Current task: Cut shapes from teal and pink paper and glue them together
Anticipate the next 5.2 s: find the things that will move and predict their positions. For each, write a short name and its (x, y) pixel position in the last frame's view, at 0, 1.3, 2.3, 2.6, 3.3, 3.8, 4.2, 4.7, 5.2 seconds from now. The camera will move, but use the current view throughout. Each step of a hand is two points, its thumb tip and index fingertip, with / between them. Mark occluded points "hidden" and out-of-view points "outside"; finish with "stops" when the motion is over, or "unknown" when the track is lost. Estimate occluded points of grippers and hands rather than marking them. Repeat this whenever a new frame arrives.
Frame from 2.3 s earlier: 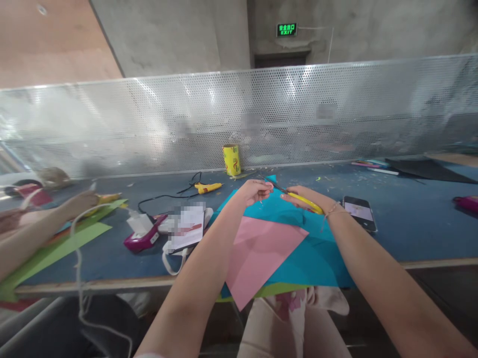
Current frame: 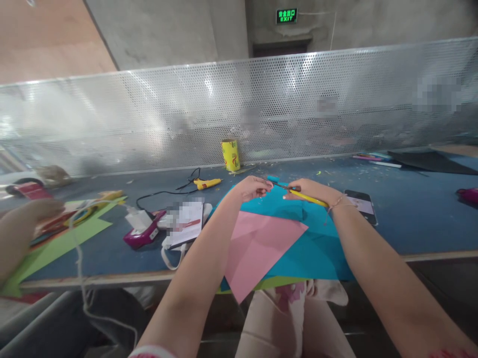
small teal paper cutout: (273, 180) (275, 182) (277, 184) (276, 185) (276, 188) (276, 189) (276, 189) hidden hidden
right hand: (284, 199)/(285, 198) (286, 200)/(290, 200) (285, 202)/(296, 202) (285, 200)/(295, 201) (284, 197)/(296, 201) (285, 196)/(297, 202) (285, 197)/(297, 201) (283, 193)/(290, 196) (291, 195)/(296, 189)

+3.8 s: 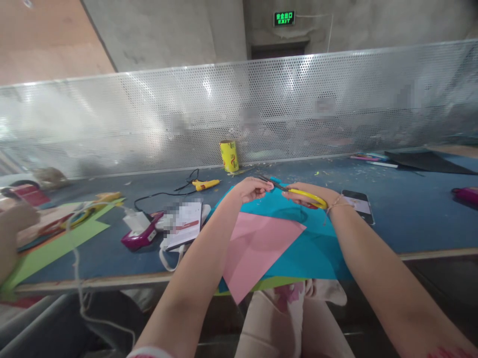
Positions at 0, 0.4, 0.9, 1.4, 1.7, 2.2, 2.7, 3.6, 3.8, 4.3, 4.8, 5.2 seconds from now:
small pink paper circle: (270, 186) (270, 185) (269, 186) (265, 188) (268, 186) (273, 185) (274, 184) (261, 178) stops
left hand: (273, 188)/(273, 186) (273, 188)/(273, 186) (273, 189)/(272, 187) (269, 190)/(267, 185) (272, 188)/(269, 182) (279, 187)/(275, 185) (279, 183)/(276, 186) (265, 176)/(261, 178) (265, 174)/(261, 176) (265, 173)/(262, 176) (266, 176)/(263, 177) (269, 176)/(264, 177)
right hand: (283, 197)/(296, 202) (283, 197)/(295, 202) (282, 194)/(289, 196) (290, 195)/(294, 189) (291, 197)/(293, 195) (275, 187)/(275, 185) (277, 185)/(278, 184) (288, 186)/(296, 193) (280, 188)/(285, 190) (277, 190)/(286, 193) (276, 193)/(288, 194) (286, 197)/(294, 197)

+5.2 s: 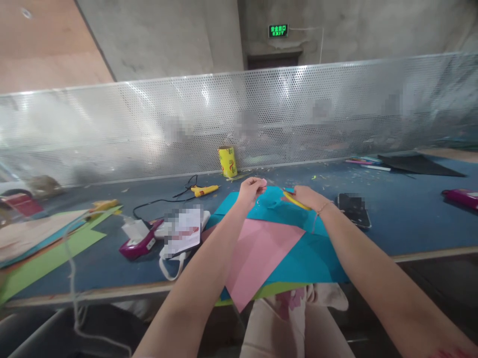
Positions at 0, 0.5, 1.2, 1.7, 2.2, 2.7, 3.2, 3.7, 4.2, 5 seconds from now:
small pink paper circle: (263, 183) (264, 185) (271, 189) (272, 187) (274, 187) hidden hidden hidden hidden hidden
small teal paper cutout: hidden hidden hidden hidden hidden (277, 189) (276, 189) (277, 185) (271, 185) (256, 179)
left hand: (267, 182)/(263, 183) (270, 186)/(268, 182) (275, 187)/(269, 189) (275, 184)/(270, 188) (277, 186)/(274, 189) (275, 194)/(276, 196) (272, 191)/(275, 195) (274, 188)/(275, 190) (273, 188)/(270, 189) (260, 179)/(253, 183)
right hand: (285, 201)/(292, 202) (316, 191)/(317, 191) (274, 192)/(273, 192) (272, 190)/(271, 189) (274, 189)/(273, 190) (277, 190)/(281, 191) (273, 194)/(278, 192) (278, 186)/(280, 183) (284, 191)/(284, 186) (279, 193)/(284, 186)

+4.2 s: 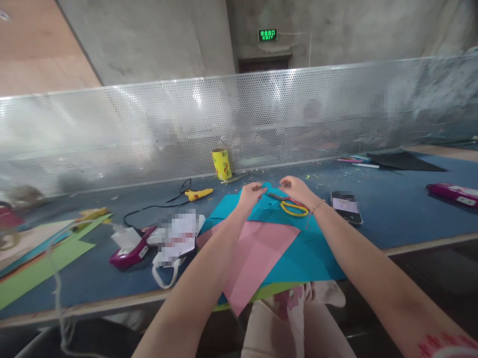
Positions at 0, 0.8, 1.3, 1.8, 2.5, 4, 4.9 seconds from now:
yellow and red handled scissors: (288, 204) (282, 190) (271, 196) (267, 197) (266, 198) (271, 196) (271, 196)
small teal paper cutout: (266, 186) (251, 181) (249, 178) stops
left hand: (268, 189)/(265, 190) (254, 180)/(248, 184) (251, 176)/(250, 183) unknown
right hand: (279, 191)/(278, 187) (274, 194)/(279, 187) (264, 193)/(270, 197) (260, 197)/(266, 200) (261, 193)/(267, 202) (262, 191)/(272, 199) (263, 190)/(271, 199)

